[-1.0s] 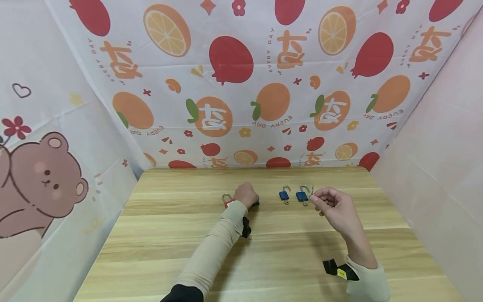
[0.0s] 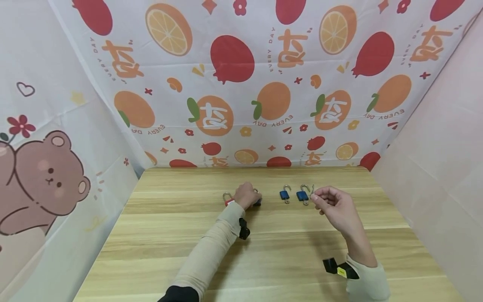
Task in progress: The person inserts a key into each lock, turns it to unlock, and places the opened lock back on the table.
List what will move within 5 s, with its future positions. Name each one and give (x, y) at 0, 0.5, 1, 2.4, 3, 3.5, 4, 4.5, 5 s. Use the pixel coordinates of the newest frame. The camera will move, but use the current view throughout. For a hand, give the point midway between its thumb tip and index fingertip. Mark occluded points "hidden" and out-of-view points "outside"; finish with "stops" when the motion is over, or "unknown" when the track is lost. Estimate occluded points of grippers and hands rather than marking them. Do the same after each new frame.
blue padlock: (257, 200) (256, 194) (258, 185) (262, 176) (264, 177) (265, 178) (264, 178) (267, 180) (268, 180)
small silver key: (312, 190) (313, 191) (305, 189) (273, 192) (269, 192) stops
left hand: (245, 198) (242, 191) (245, 182) (249, 172) (250, 172) (251, 173) (250, 174) (254, 175) (254, 175)
right hand: (300, 198) (301, 197) (292, 195) (261, 196) (257, 196) stops

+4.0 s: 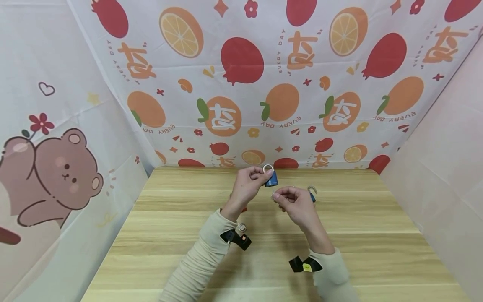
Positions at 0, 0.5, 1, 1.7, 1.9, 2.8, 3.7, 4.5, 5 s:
right hand: (262, 196) (264, 193) (262, 193) (267, 194) (267, 195) (268, 194) (268, 183) stops

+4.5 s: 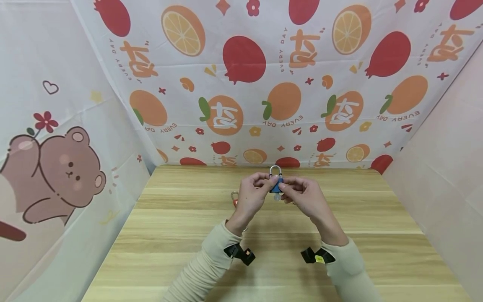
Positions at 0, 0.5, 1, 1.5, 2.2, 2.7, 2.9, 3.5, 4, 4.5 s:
blue padlock: (276, 184) (277, 184) (278, 184) (273, 189) (272, 191) (272, 192) (271, 192) stops
small silver key: (277, 197) (277, 197) (279, 198) (277, 203) (276, 206) (275, 206) (275, 206) (274, 203) (272, 201) (269, 203)
left hand: (264, 179) (264, 179) (260, 172) (263, 171) (262, 174) (264, 173) (263, 174) (263, 174) (259, 177) (256, 191)
right hand: (267, 185) (268, 185) (270, 185) (265, 191) (264, 192) (264, 192) (263, 193) (262, 190) (260, 190) (258, 194)

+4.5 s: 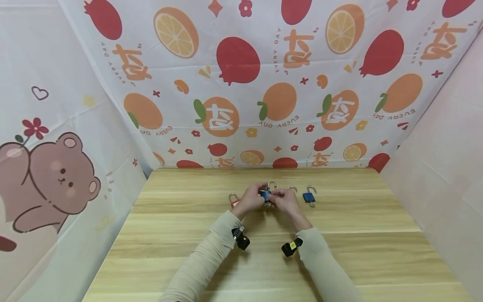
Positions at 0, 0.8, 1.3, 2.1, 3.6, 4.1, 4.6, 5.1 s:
blue padlock: (266, 195) (270, 198) stops
left hand: (254, 192) (259, 201) (260, 201) (260, 202) (257, 196) (235, 190) (202, 203) (187, 213)
right hand: (256, 196) (260, 200) (261, 202) (260, 201) (265, 196) (262, 188) (253, 189) (243, 199)

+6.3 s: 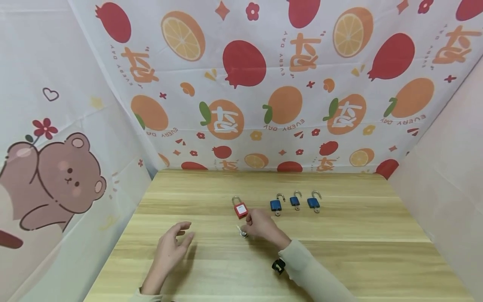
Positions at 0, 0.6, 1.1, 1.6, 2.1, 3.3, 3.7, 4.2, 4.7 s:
silver key with round head: (243, 232) (241, 230) (241, 230) (243, 229) (241, 231) (254, 217) (260, 209) (273, 200) (286, 199)
left hand: (178, 230) (177, 232) (177, 233) (177, 233) (181, 232) (202, 218) (213, 211) (223, 211) (230, 209)
right hand: (231, 229) (229, 234) (228, 235) (230, 236) (230, 238) (241, 221) (249, 214) (263, 207) (277, 205)

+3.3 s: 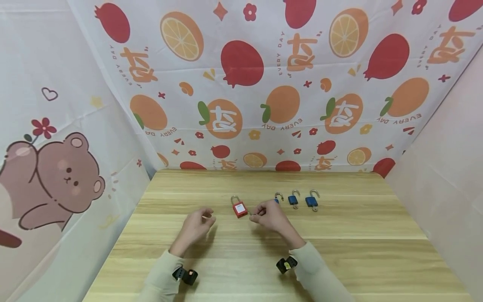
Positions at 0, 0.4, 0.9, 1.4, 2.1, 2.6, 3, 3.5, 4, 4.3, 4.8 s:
red padlock with white label: (239, 209) (239, 209) (239, 209) (242, 209) (245, 207) (247, 206) (247, 205) (244, 206) (246, 193) (251, 188) (254, 185)
silver key with round head: (252, 215) (258, 208) (271, 198) (284, 198) (291, 201) (291, 202) (291, 202) (293, 201) (289, 202) (288, 201) (277, 201)
left hand: (200, 216) (212, 210) (221, 210) (228, 208) (233, 207) (235, 206) (236, 206) (232, 205) (234, 191) (238, 186) (241, 182)
right hand: (239, 219) (247, 213) (261, 205) (275, 203) (281, 206) (281, 206) (282, 207) (282, 205) (279, 206) (278, 205) (267, 206)

